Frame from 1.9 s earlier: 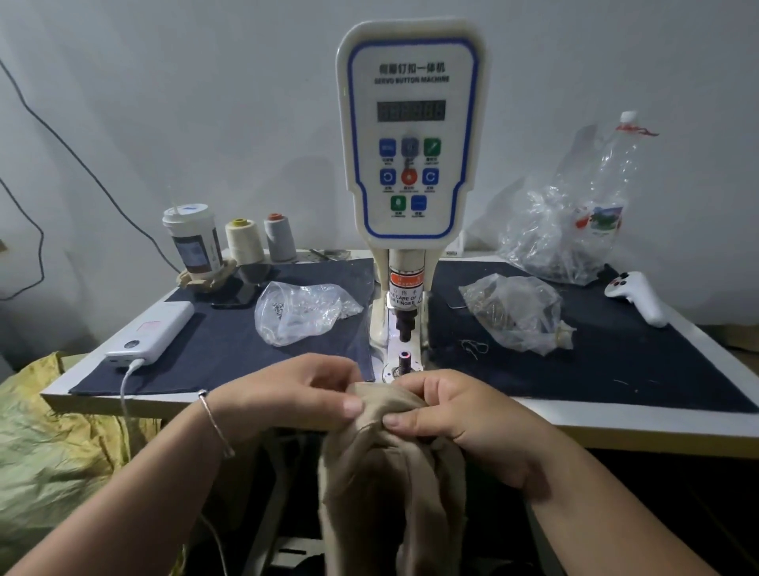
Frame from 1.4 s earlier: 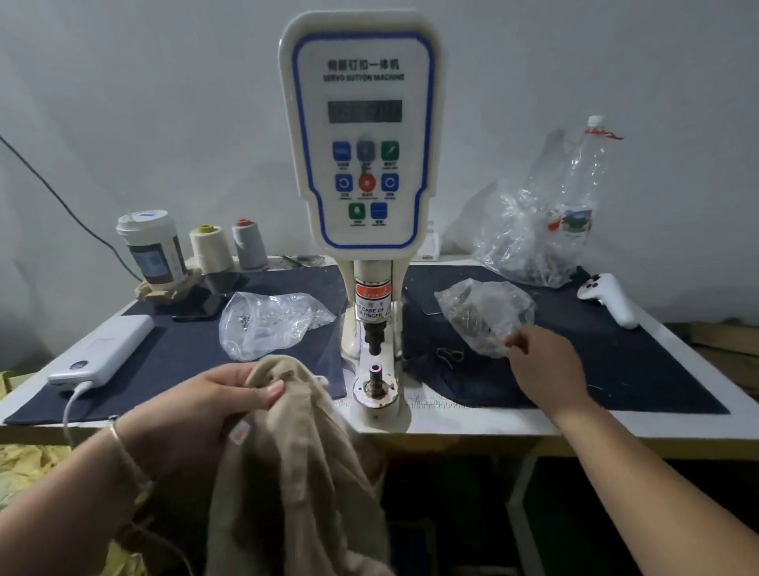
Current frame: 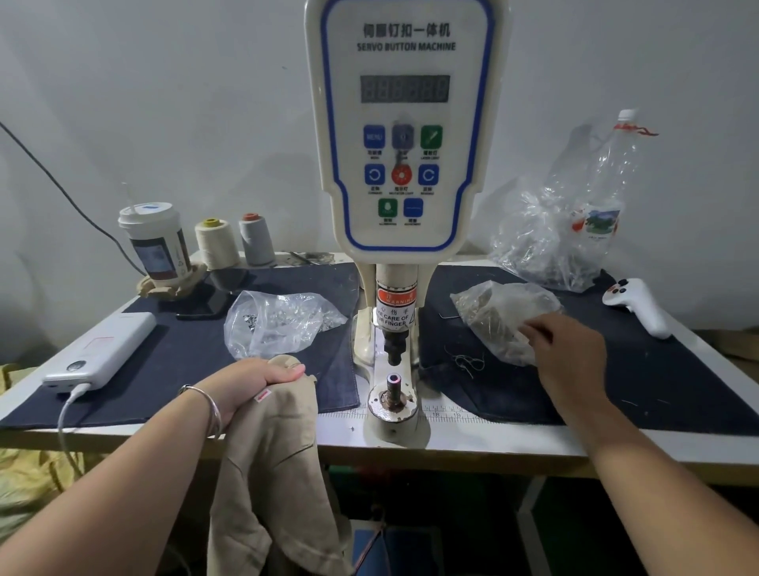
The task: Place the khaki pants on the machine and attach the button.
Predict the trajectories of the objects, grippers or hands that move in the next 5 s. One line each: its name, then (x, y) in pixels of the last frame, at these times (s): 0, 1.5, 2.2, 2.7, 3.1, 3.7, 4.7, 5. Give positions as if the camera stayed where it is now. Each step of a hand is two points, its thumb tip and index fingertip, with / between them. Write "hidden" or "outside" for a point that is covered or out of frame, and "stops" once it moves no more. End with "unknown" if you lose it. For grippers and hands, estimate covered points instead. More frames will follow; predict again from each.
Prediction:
small metal button cap: hidden (464, 363) (393, 371) (395, 367) (395, 366) (395, 366) hidden hidden
left hand: (308, 372)/(302, 389) (302, 371)/(302, 392) (305, 370)/(306, 391) (305, 372)/(305, 388) (304, 373)/(306, 388) (306, 371)/(304, 390) (298, 375)/(305, 371) (299, 372)/(308, 366)
right hand: (526, 327)/(526, 327) (469, 363)/(471, 359) (389, 373)/(399, 363) (393, 373)/(405, 364) (406, 379)/(413, 370) (405, 381)/(416, 367) (263, 314)/(260, 315) (277, 315)/(280, 300)

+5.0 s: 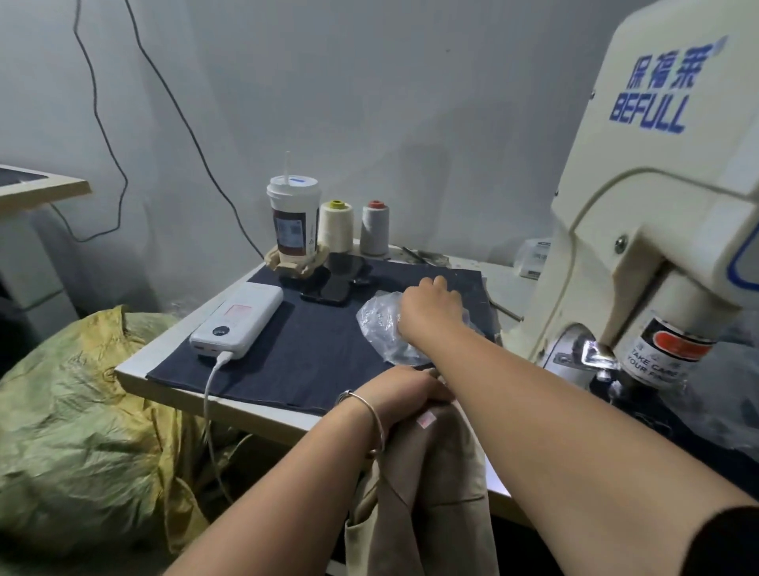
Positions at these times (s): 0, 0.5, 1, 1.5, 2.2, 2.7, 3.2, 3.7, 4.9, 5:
khaki pants: (427, 493) (428, 496) (428, 497) (422, 498) (423, 506) (424, 504) (421, 506) (427, 510) outside outside
small metal rivet: hidden hidden hidden hidden (679, 514) (630, 424) (599, 426) (599, 436) hidden hidden
left hand: (451, 391)/(456, 385) (452, 396)/(451, 399) (454, 395)/(448, 394) (457, 396)/(446, 396) (462, 398)/(455, 414) (458, 393)/(455, 410) (460, 396)/(446, 414) (460, 398)/(456, 417) outside outside/(624, 558)
right hand: (412, 317)/(413, 300) (403, 315)/(406, 297) (406, 304)/(402, 295) (400, 301)/(404, 299) (709, 537)/(649, 531) (629, 426)/(639, 436) (596, 422)/(611, 420) (614, 426)/(619, 428) outside/(714, 546) (735, 541)/(669, 497)

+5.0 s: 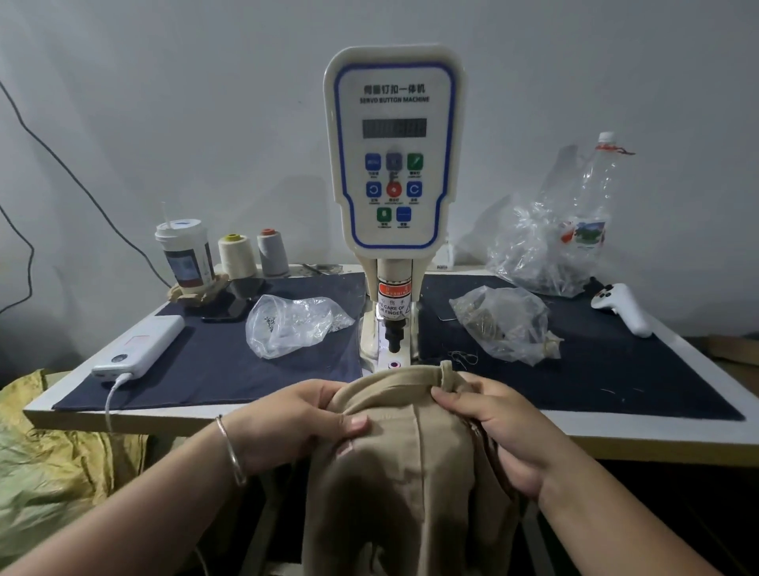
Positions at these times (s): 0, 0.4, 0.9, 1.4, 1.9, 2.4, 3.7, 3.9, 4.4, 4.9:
khaki pants: (403, 469) (391, 446) (394, 437) (391, 436) (386, 448) (388, 452) (381, 440) (376, 451) (334, 468) (396, 483)
left hand: (372, 432)/(382, 428) (352, 345)/(348, 378) (358, 344)/(338, 371) (364, 342)/(333, 366) (365, 355)/(338, 382) (369, 358)/(347, 390) (356, 328)/(332, 356) (360, 357)/(352, 377) (310, 370)/(317, 386) (385, 461)/(410, 421)
right hand: (429, 396)/(418, 388) (409, 355)/(409, 362) (409, 336)/(441, 361) (408, 333)/(440, 356) (422, 340)/(434, 371) (433, 349)/(432, 362) (433, 325)/(433, 337) (428, 350)/(428, 362) (411, 434)/(400, 391) (380, 378)/(393, 398)

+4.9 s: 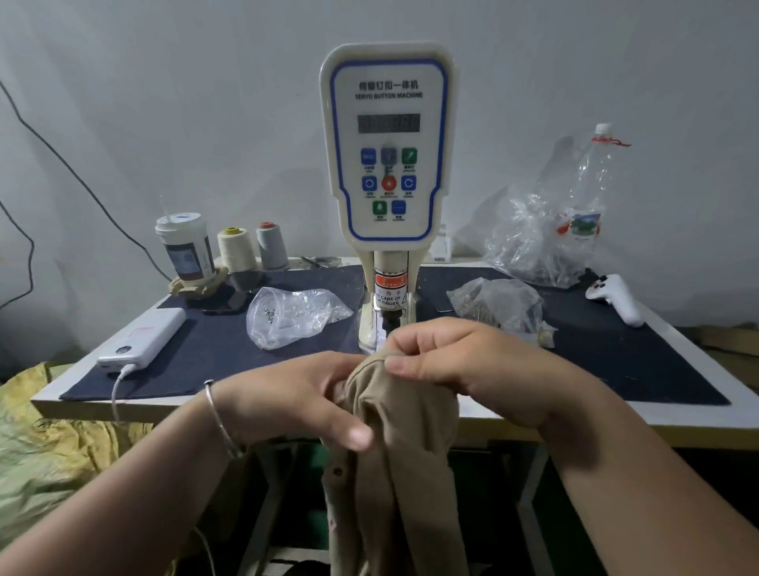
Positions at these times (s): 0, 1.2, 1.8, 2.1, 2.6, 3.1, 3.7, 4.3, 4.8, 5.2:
khaki pants: (391, 463) (302, 416) (312, 423) (313, 425) (310, 428) (310, 438) stops
left hand: (381, 442)/(406, 407) (324, 350)/(338, 350) (329, 354)/(328, 365) (329, 354)/(331, 361) (330, 356)/(332, 363) (330, 355)/(332, 361) (330, 355)/(333, 357) (331, 355)/(334, 358) (330, 356)/(330, 360) (311, 354)/(323, 353)
right hand: (377, 365)/(389, 384) (498, 331)/(503, 325) (492, 322)/(507, 313) (500, 330)/(506, 329) (505, 320)/(504, 326) (396, 348)/(393, 349) (393, 345)/(395, 348) (399, 348)/(392, 345) (366, 368)/(348, 365) (280, 308)/(274, 303)

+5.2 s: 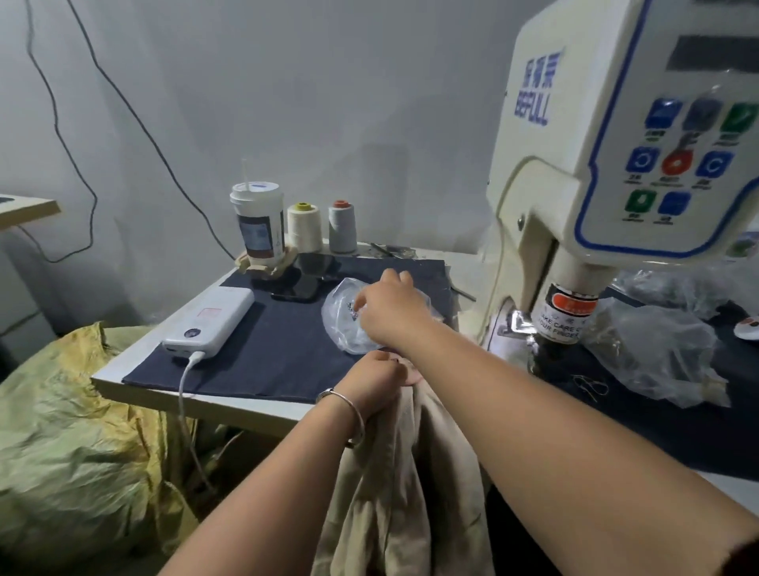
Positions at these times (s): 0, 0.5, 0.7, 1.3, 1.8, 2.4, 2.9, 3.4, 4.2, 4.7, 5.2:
khaki pants: (406, 481) (405, 473) (415, 477) (410, 478) (413, 482) (412, 485) (398, 517) (399, 474) (403, 470) (401, 469) (404, 477)
small metal rivet: hidden hidden hidden hidden hidden hidden (395, 364) (506, 389) (610, 413) (608, 411) (558, 383)
left hand: (407, 369)/(420, 370) (411, 360)/(416, 370) (415, 364)/(420, 373) (414, 362)/(420, 373) (406, 359)/(412, 365) (405, 367)/(412, 380) (401, 372)/(413, 378) (427, 373)/(426, 380) stops
right hand: (371, 306)/(359, 298) (373, 307)/(370, 287) (367, 309)/(365, 291) (375, 309)/(374, 296) (376, 299)/(377, 298) (364, 284)/(360, 288) (394, 370)/(390, 364) (661, 425)/(662, 439) (624, 417)/(618, 407) (607, 408)/(608, 411) (559, 389)/(567, 391)

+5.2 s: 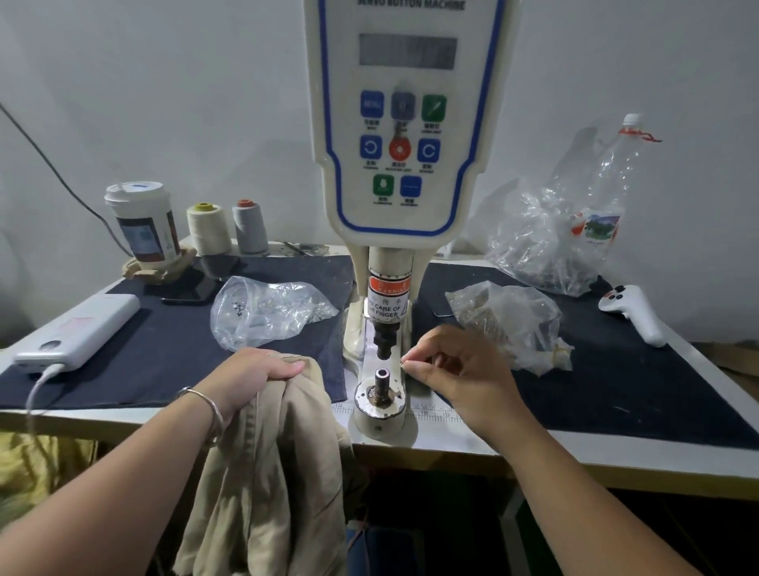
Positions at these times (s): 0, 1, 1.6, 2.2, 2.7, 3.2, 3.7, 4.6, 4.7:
khaki pants: (273, 469) (272, 471) (234, 569) (389, 523) (394, 457) (402, 457) (399, 462) stops
small metal rivet: (402, 361) (382, 369) hidden hidden hidden hidden hidden hidden hidden
left hand: (305, 364)/(302, 373) (302, 360)/(297, 370) (339, 427)/(343, 464) (331, 458)/(338, 444) (347, 343)/(327, 379) (357, 352)/(333, 382) (346, 363)/(334, 380) (346, 368)/(340, 371) (346, 368)/(340, 371)
right hand: (403, 367)/(407, 367) (387, 370)/(387, 370) (337, 561)/(338, 418) (457, 441)/(433, 432) (442, 330)/(456, 371) (442, 350)/(467, 382) (444, 354)/(460, 378) (445, 358)/(455, 376) (445, 358)/(454, 375)

